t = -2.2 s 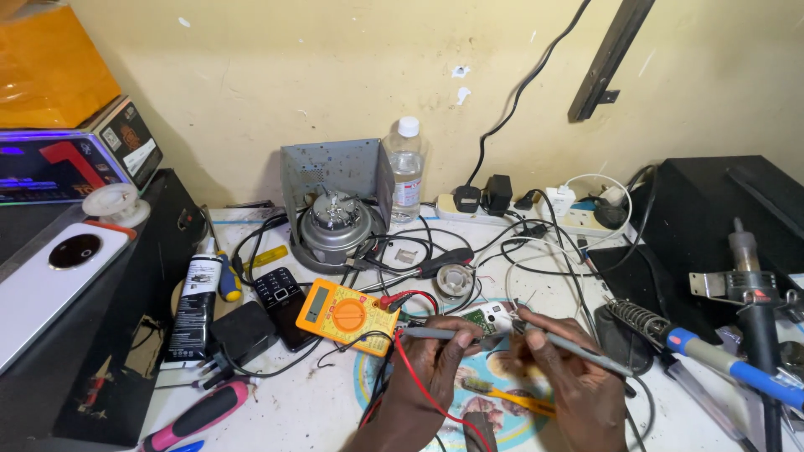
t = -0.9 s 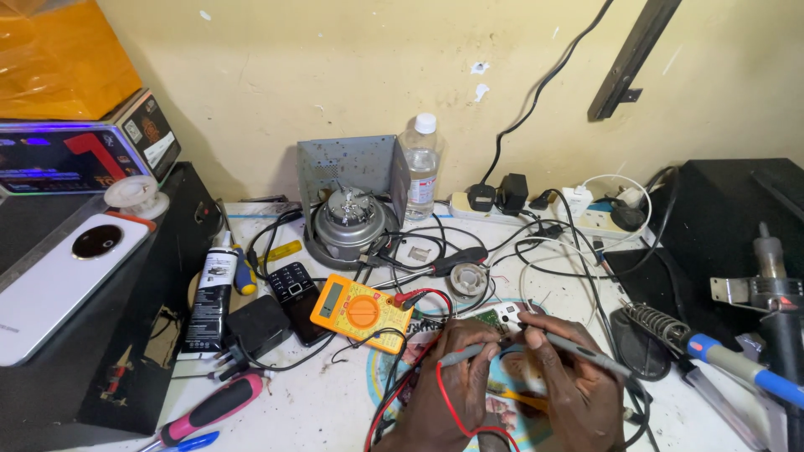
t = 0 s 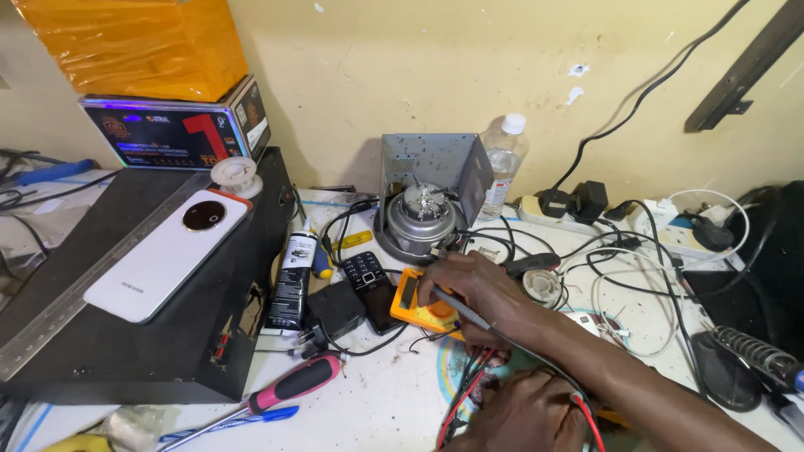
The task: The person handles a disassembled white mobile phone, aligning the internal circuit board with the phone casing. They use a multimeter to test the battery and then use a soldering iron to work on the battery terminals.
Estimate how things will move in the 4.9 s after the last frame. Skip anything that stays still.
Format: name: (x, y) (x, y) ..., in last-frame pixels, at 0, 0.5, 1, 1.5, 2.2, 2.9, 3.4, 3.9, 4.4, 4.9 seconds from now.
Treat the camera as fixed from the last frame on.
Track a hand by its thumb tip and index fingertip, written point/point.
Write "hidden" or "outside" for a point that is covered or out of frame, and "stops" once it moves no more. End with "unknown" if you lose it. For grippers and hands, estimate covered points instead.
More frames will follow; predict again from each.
yellow multimeter: (425, 305) (431, 308) (429, 296) (431, 303) (442, 307) stops
grey probe with red lead: (575, 398) (595, 420) (582, 422) (583, 417) (567, 397) (544, 360) (535, 348) (547, 302) (555, 298) (570, 307)
grey probe with black lead: (462, 309) (489, 318) (471, 307) (480, 309) (586, 286) (655, 321) (634, 317) (644, 361) (643, 360) (673, 350)
white mobile phone: (583, 324) (583, 324) (583, 324) (583, 324) (583, 324) (626, 304) (620, 282) (627, 292) stops
black phone battery: hidden hidden hidden hidden hidden hidden (588, 357) (599, 339) (610, 334) (619, 335)
left hand: (575, 413)/(574, 409) (587, 429)/(593, 419) (577, 428)/(577, 426) (580, 424)/(585, 420) (593, 401)/(595, 393) (569, 363)/(571, 364) (560, 346)/(569, 349) (592, 309)/(596, 309) (595, 311)/(594, 312) (603, 316)/(602, 318)
right hand: (475, 331)/(430, 307) (442, 318)/(451, 311) (455, 298)/(443, 288) (471, 310)/(443, 306) (541, 280)/(538, 270) (621, 329)/(630, 296) (603, 304)/(613, 291) (602, 340)/(606, 331) (611, 335)/(610, 326) (642, 326)/(626, 296)

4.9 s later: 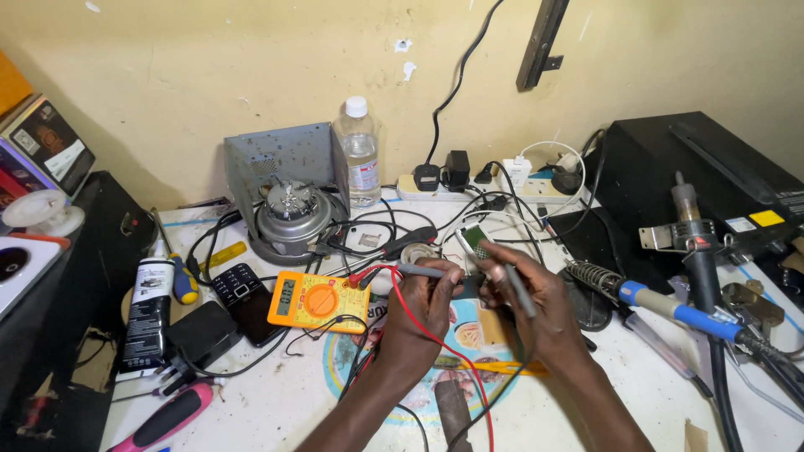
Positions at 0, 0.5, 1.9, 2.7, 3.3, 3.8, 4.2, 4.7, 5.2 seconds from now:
grey probe with red lead: (427, 272) (436, 273) (437, 269) (434, 282) (390, 284) (436, 322) (425, 340) (423, 331) (423, 331)
grey probe with black lead: (520, 290) (532, 270) (522, 264) (524, 267) (467, 307) (455, 327) stops
black phone battery: (466, 289) (469, 288) (470, 286) (472, 292) (468, 314) stops
blue soldering iron: (661, 304) (661, 304) (661, 304) (661, 304) (661, 304) (661, 304) (761, 321) (643, 244) (626, 257)
left hand: (454, 274)/(459, 275) (457, 273)/(458, 276) (458, 275)/(461, 273) (458, 283)/(460, 283) (428, 276)/(434, 264) (452, 316)/(462, 293) (430, 328)/(467, 312) (384, 312)/(431, 279) (378, 243)/(393, 227)
right hand: (492, 275)/(481, 250) (492, 268)/(492, 273) (481, 267)/(482, 270) (483, 274)/(487, 281) (479, 313)/(470, 301) (615, 328)/(624, 341) (779, 326)/(748, 313) (639, 230)/(661, 245) (632, 246)/(624, 235)

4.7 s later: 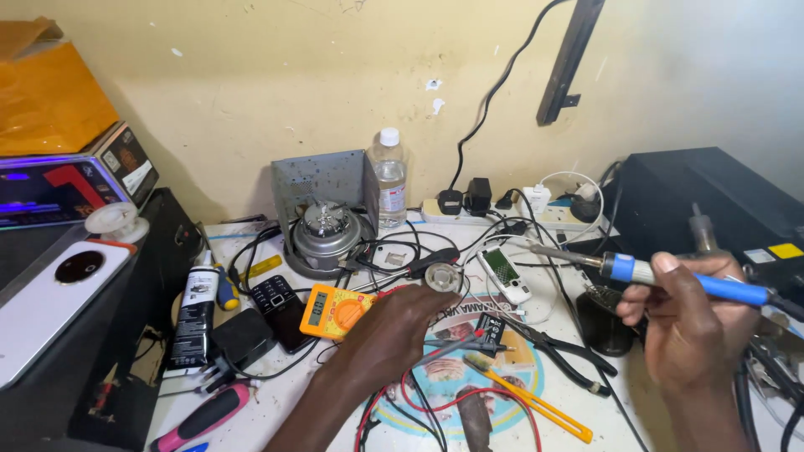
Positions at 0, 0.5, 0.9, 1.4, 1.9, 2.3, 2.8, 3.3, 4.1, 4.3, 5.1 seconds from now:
blue soldering iron: (660, 276) (647, 287) (662, 280) (677, 281) (679, 280) (654, 280) (633, 281) (587, 296) (575, 298) (641, 288) (671, 348)
short thin black wire: (327, 352) (327, 352) (327, 352) (327, 352) (327, 352) (380, 342) (348, 338) (455, 311) (522, 315) (505, 316) (486, 301)
left hand: (411, 329)/(456, 300) (410, 264)/(423, 250) (400, 258)/(404, 243) (438, 253)/(439, 240) (424, 268)/(421, 241) (372, 345)/(378, 346) (337, 350)/(329, 350) (443, 302)/(436, 305) (513, 318)/(519, 324) (503, 321)/(505, 325) (478, 299)/(484, 303)
right hand: (655, 262)/(677, 277) (649, 277)/(641, 267) (665, 274)/(649, 259) (684, 272)/(664, 262) (687, 269)/(670, 260) (661, 269)/(644, 261) (639, 272)/(624, 262) (562, 308)/(560, 274) (533, 311)/(550, 286) (623, 291)/(623, 255) (584, 386)/(601, 380)

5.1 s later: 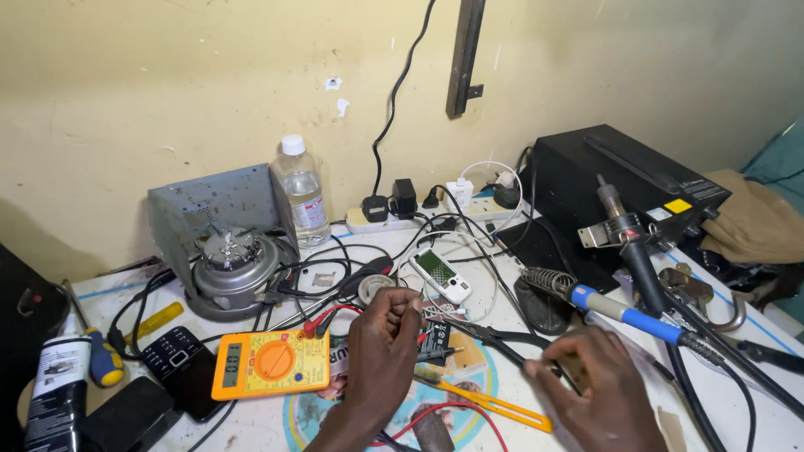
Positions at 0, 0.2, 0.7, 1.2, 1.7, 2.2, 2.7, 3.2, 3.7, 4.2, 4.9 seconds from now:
black needle-nose pliers: (500, 340) (497, 340) (470, 290) (447, 304) (455, 319) (454, 312) (456, 316) (452, 316) (452, 324) (465, 329) (458, 321)
short thin black wire: (421, 301) (418, 295) (402, 280) (426, 303) (431, 313) (435, 316) (436, 317) (433, 316) (432, 318) (443, 322) (445, 322)
left hand: (414, 302)/(422, 303) (410, 300)/(418, 299) (396, 287)/(402, 289) (423, 300)/(426, 308) (428, 310)/(431, 322) (432, 315)/(437, 319) (430, 318)/(437, 314) (428, 315)/(434, 318) (429, 319)/(440, 311) (439, 319)/(443, 329) (442, 320)/(439, 326)
right hand: (535, 368)/(550, 357) (511, 367)/(515, 348) (460, 301)/(487, 329) (457, 321)/(455, 315) (460, 332)/(475, 348) (479, 333)/(476, 320) (482, 329)/(478, 316) (474, 330)/(483, 329) (474, 326)/(489, 345) (451, 340)/(471, 367) (448, 344)/(447, 382)

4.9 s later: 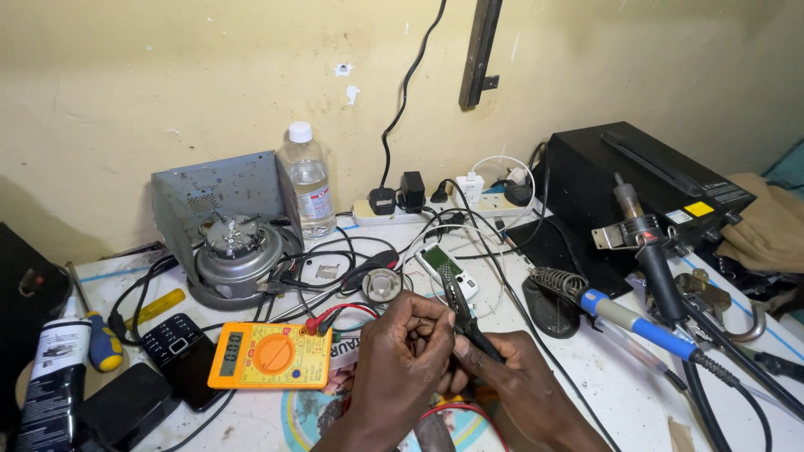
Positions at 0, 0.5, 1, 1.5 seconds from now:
black needle-nose pliers: (466, 320) (465, 320) (493, 314) (492, 317)
right hand: (455, 343)/(453, 383) (453, 343)/(470, 375) (473, 325)/(490, 363) (482, 326)/(470, 325)

